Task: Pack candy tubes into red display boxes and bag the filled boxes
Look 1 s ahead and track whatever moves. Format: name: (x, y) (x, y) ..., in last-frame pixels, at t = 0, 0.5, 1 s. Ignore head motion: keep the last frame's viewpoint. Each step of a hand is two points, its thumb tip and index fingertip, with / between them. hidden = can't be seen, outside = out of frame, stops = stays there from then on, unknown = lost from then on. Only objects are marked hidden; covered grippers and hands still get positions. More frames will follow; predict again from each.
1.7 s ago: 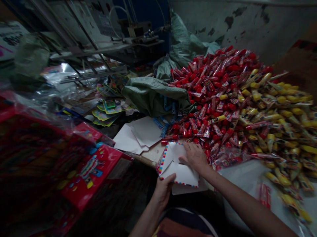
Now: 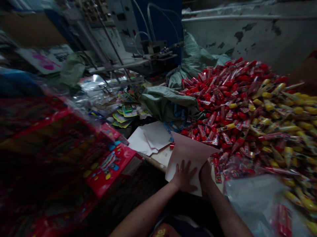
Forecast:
large pale cardboard sheet: (189, 161) (198, 167) (198, 167)
left hand: (197, 191)/(197, 169) (188, 174)/(191, 172) (106, 195)/(99, 198)

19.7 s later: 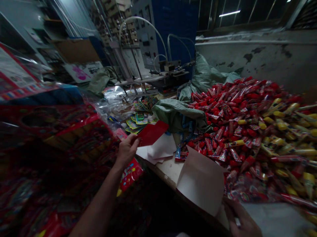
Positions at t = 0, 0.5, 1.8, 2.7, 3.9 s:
large pale cardboard sheet: (202, 181) (202, 181) (206, 158) (207, 154) (206, 153)
red card with white back: (151, 134) (163, 175) (204, 181) (200, 186) (197, 185)
left hand: (140, 139)/(140, 140) (140, 178)/(138, 173) (195, 170)/(193, 155) (195, 163)/(196, 162) (187, 176)/(192, 166)

